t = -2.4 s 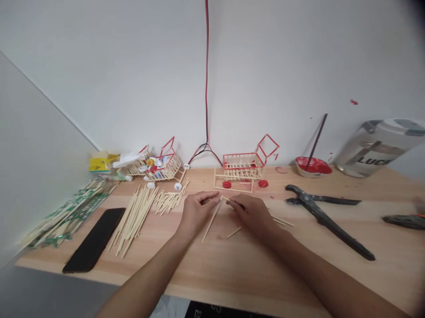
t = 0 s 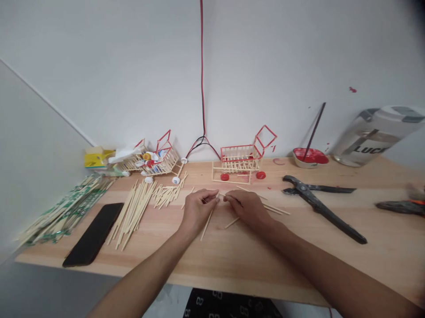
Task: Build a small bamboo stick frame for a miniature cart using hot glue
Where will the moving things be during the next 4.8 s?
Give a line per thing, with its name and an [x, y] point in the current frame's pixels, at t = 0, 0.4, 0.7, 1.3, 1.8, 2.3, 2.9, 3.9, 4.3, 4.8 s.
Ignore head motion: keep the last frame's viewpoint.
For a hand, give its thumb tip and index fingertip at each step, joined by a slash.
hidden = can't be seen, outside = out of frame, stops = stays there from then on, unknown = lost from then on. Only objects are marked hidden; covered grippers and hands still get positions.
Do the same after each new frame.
left hand: [218, 199]/[220, 192] [219, 199]/[221, 192] [218, 199]/[221, 192] [218, 200]/[222, 195] [220, 199]/[215, 183] [203, 188]/[204, 188] [188, 179]/[190, 180] [214, 195]/[216, 186] [216, 196]/[219, 189] [217, 198]/[218, 188]

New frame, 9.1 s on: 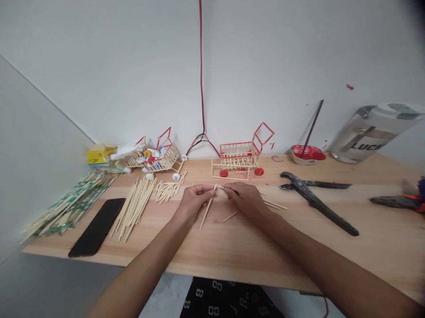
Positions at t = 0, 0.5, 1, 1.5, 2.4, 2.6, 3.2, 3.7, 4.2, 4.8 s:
L-shaped bamboo stick frame: [211, 200] [208, 198] [216, 197] [222, 199] [218, 199] [215, 197] [215, 194] [217, 195] stops
left hand: [217, 192]/[217, 189] [214, 190]/[213, 186] [220, 196]/[220, 193] [224, 201]/[224, 199] [220, 201]/[220, 198] [219, 198]/[218, 196] stops
right hand: [227, 189]/[221, 190] [230, 184]/[227, 195] [231, 185]/[236, 194] [232, 184]/[233, 192] [238, 179]/[240, 186] [242, 175]/[253, 186] [236, 181]/[239, 186] [227, 191]/[225, 190] [229, 192]/[229, 194] [226, 191]/[224, 193]

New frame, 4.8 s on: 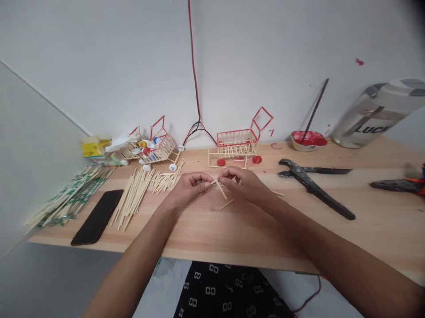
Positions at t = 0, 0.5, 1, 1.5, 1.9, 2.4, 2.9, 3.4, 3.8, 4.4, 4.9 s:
L-shaped bamboo stick frame: [213, 182] [213, 183] [213, 182] [206, 172] [209, 172] [211, 173] [212, 174] [187, 178] [186, 177] [203, 181] [207, 181]
long bamboo stick: [241, 192] [241, 192] [241, 192] [241, 192] [241, 192] [241, 192] [241, 192] [241, 192] [228, 188] [237, 187] [234, 187]
left hand: [213, 184]/[213, 183] [213, 185]/[214, 184] [213, 184]/[213, 183] [207, 176]/[208, 167] [209, 177]/[211, 167] [212, 178]/[214, 169] [213, 180]/[215, 173] [191, 169]/[189, 164] [188, 169]/[187, 164] [204, 174]/[206, 167] [208, 176]/[209, 169]
right hand: [221, 179]/[219, 182] [223, 179]/[223, 183] [222, 179]/[222, 182] [222, 175]/[221, 180] [222, 176]/[217, 175] [221, 176]/[220, 182] [222, 177]/[225, 188] [229, 178]/[230, 181] [233, 183]/[233, 188] [226, 169]/[223, 165] [226, 170]/[222, 163]

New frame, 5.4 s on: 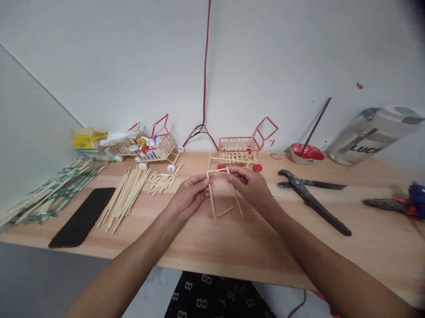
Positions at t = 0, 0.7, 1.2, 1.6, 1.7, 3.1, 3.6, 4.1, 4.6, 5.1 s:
L-shaped bamboo stick frame: [210, 187] [206, 185] [205, 186] [212, 191] [215, 191] [216, 200] [214, 199] [213, 206] [214, 211] [216, 197]
long bamboo stick: [236, 194] [246, 199] [229, 197] stops
left hand: [211, 181]/[213, 174] [206, 179]/[207, 171] [205, 179]/[206, 172] [215, 185]/[217, 178] [219, 186]/[219, 180] [218, 183]/[215, 185] [213, 183]/[212, 173] [214, 191]/[212, 189] [214, 190]/[214, 182] [218, 185]/[218, 178]
right hand: [229, 177]/[223, 171] [231, 180]/[228, 182] [229, 183]/[226, 179] [230, 175]/[227, 168] [228, 177]/[225, 170] [224, 183]/[223, 187] [224, 183]/[223, 184] [222, 190]/[218, 189] [223, 190]/[219, 192] [227, 183]/[225, 183]

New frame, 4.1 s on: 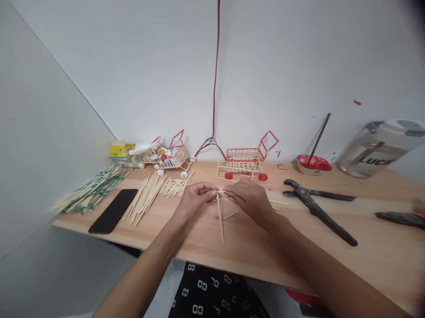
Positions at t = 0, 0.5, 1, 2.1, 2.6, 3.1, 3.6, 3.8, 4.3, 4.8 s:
left hand: [219, 193]/[218, 192] [219, 192]/[220, 186] [224, 188]/[224, 183] [221, 187]/[223, 182] [223, 190]/[222, 185] [221, 188]/[222, 189] [223, 191]/[221, 194] [218, 185]/[221, 185] [223, 191]/[222, 189] [220, 190]/[220, 189]

